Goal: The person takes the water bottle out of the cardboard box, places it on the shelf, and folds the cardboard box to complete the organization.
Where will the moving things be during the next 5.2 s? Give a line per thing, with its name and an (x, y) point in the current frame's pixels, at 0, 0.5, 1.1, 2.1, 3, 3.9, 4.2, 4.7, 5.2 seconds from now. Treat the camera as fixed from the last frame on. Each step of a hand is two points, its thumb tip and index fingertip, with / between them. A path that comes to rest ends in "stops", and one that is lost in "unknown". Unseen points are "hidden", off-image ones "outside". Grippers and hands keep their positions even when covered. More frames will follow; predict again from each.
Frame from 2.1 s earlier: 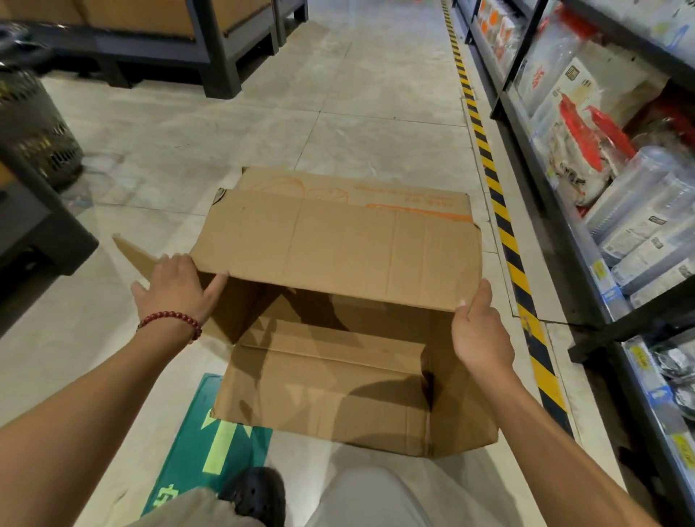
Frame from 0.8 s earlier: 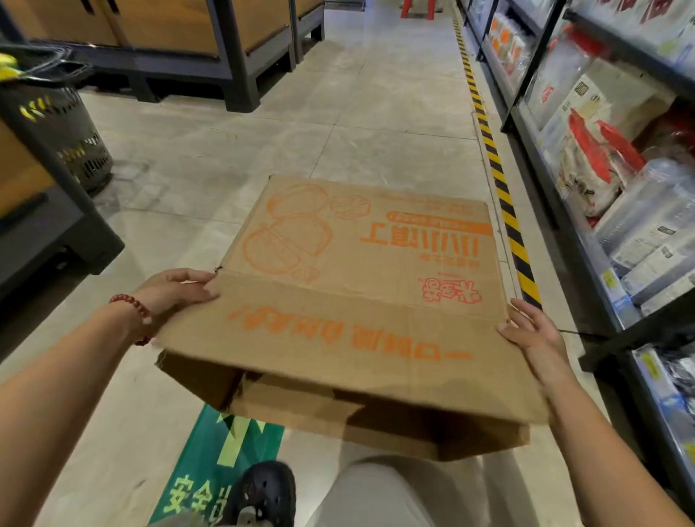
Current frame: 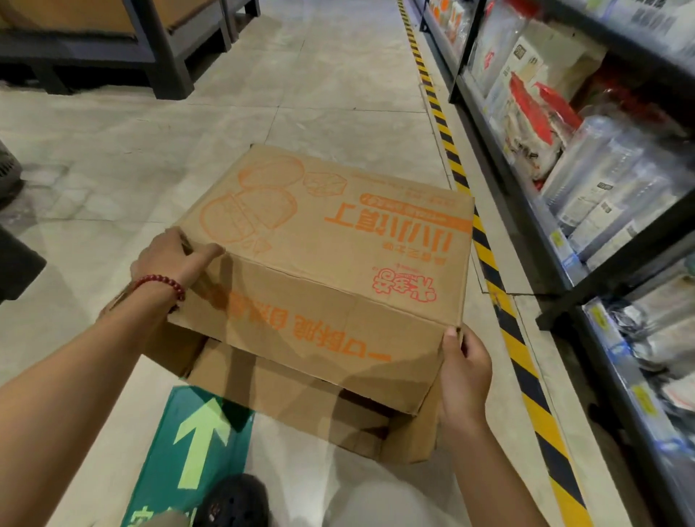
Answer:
brown cardboard box with orange print: (320, 293) (337, 262) (324, 267) (340, 253) (313, 263) (325, 273) (318, 271) (322, 281) (320, 275)
left hand: (228, 241)/(195, 247) (392, 339)/(375, 272) (247, 297)/(290, 259) (256, 197)/(263, 174) (300, 271)/(293, 242) (308, 267)/(298, 238) (297, 284)/(289, 252) (292, 293)/(284, 260) (283, 272)/(290, 231)
right hand: (456, 324)/(443, 315) (311, 350)/(312, 336) (437, 313)/(454, 312) (348, 326)/(351, 279) (360, 313)/(374, 271) (413, 325)/(394, 355) (404, 265)/(409, 251) (426, 259)/(459, 236) (438, 270)/(442, 257)

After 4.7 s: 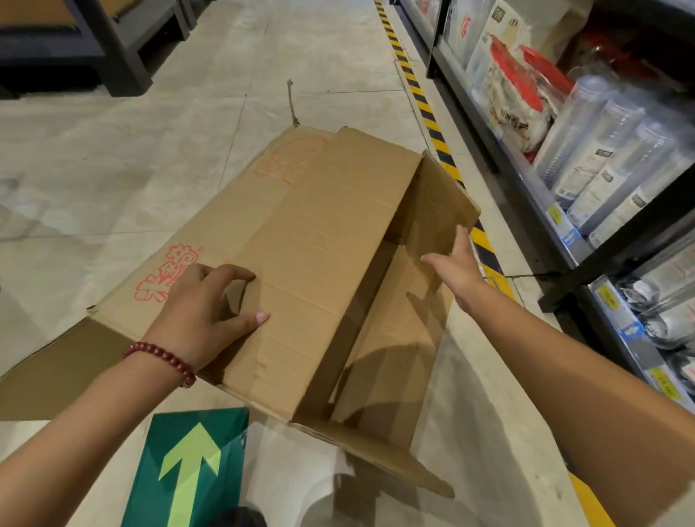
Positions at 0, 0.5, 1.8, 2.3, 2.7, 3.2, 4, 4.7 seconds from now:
brown cardboard box with orange print: (304, 288) (297, 285) (319, 324) (301, 372) (287, 334) (291, 319) (294, 310) (284, 249)
left hand: (267, 309)/(256, 270) (249, 290)/(252, 239) (214, 495)/(295, 408) outside/(293, 474) (270, 457)/(308, 406) (289, 447)/(290, 402) (311, 453)/(316, 415) unknown
right hand: (419, 251)/(453, 221) (434, 263)/(437, 248) (455, 411)/(465, 350) (475, 426)/(478, 366) (422, 352)/(423, 309) (406, 431)/(417, 415) (439, 409)/(446, 401) unknown

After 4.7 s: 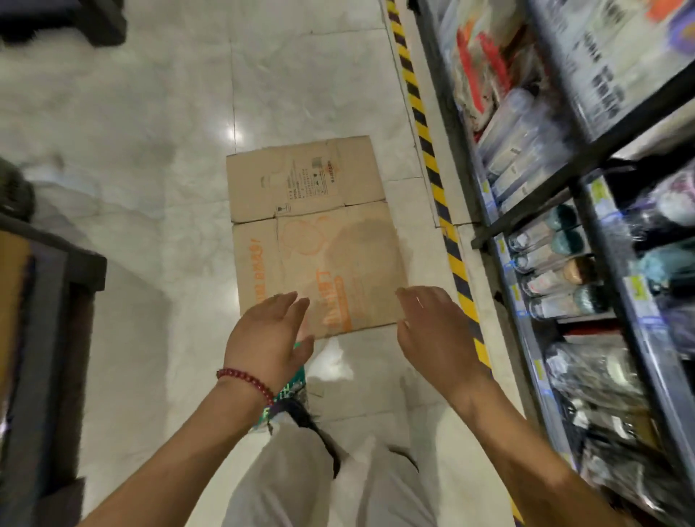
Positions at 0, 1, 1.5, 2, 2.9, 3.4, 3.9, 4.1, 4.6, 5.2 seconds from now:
left hand: (302, 354)/(295, 313) outside outside unknown
right hand: (412, 324)/(404, 301) outside outside unknown

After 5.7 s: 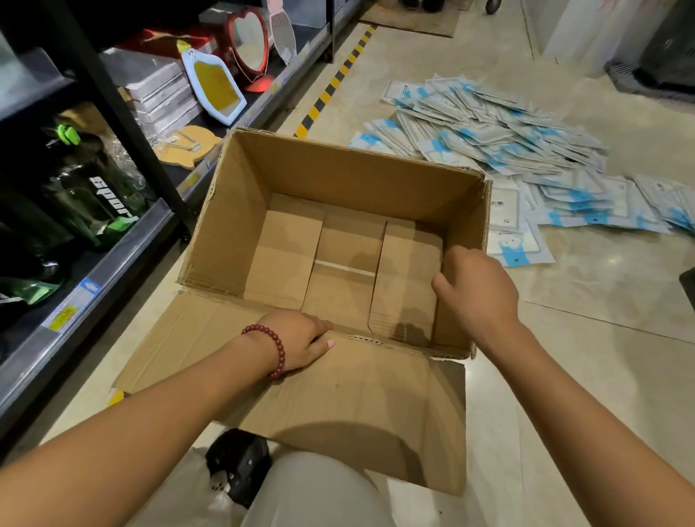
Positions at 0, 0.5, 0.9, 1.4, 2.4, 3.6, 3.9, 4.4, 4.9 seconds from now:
yellow and white cardboard cake box: (337, 277) (320, 304) (326, 295) (327, 316) (357, 281) (358, 281) (352, 282) (354, 286) (364, 274)
left hand: (335, 336)/(335, 318) (322, 395)/(317, 378) (323, 376)/(330, 353) (320, 397)/(318, 381) (284, 236)/(323, 187) (293, 247)/(285, 212) (229, 225)/(201, 237) (236, 234)/(205, 239) (275, 222)/(265, 218)
right hand: (440, 267)/(448, 265) (410, 256)/(418, 217) (422, 254)/(416, 234) (438, 229)/(429, 205) (457, 275)/(442, 233) (480, 278)/(497, 315) (479, 280)/(501, 304) (489, 285)/(512, 307) (475, 290)/(489, 325)

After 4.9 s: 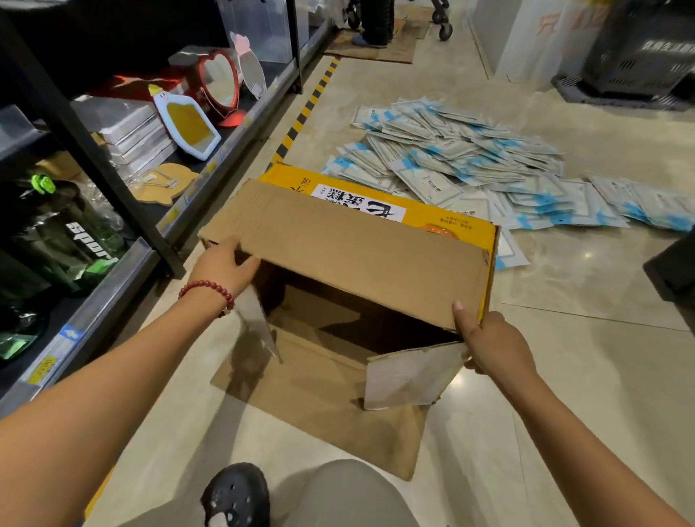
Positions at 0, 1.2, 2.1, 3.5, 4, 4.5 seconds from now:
yellow and white cardboard cake box: (347, 293) (301, 294) (283, 312) (226, 293) (236, 296) (203, 296)
left hand: (257, 252)/(247, 249) (212, 173)/(200, 163) (323, 343)/(282, 268) (225, 312)/(205, 269) (229, 298)/(209, 264) (185, 256)/(176, 235)
right hand: (453, 299)/(471, 331) (227, 381)/(221, 314) (383, 290)/(410, 290) (272, 359)/(282, 360) (316, 357)/(344, 352) (263, 320)/(257, 280)

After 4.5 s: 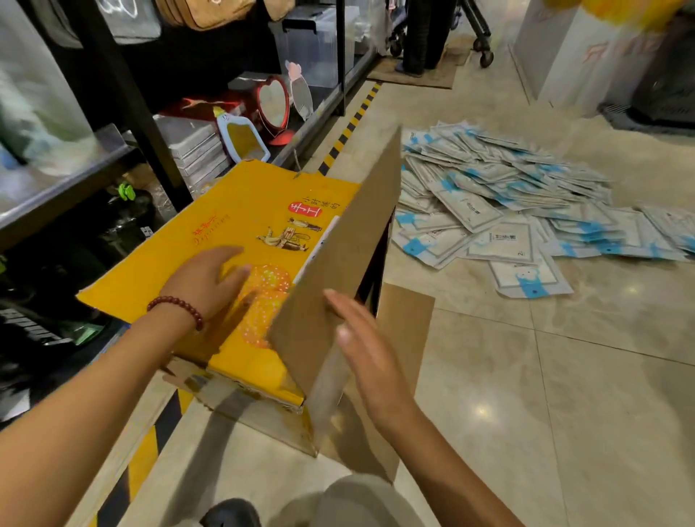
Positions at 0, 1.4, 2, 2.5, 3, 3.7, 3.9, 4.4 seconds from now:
yellow and white cardboard cake box: (277, 299) (297, 294) (279, 292) (298, 283) (335, 279) (331, 318) (330, 318) (347, 328)
left hand: (249, 263)/(240, 243) (299, 297)/(296, 270) (284, 313)/(283, 280) (307, 290)/(294, 258) (399, 285)/(402, 260) (321, 400)/(316, 364) (319, 396)/(314, 365) (278, 385)/(255, 364)
right hand: (330, 325)/(321, 288) (381, 349)/(391, 400) (395, 226)/(400, 241) (387, 242)/(384, 251) (414, 273)/(425, 270) (383, 397)/(409, 406) (386, 401)/(409, 408) (433, 399)/(449, 395)

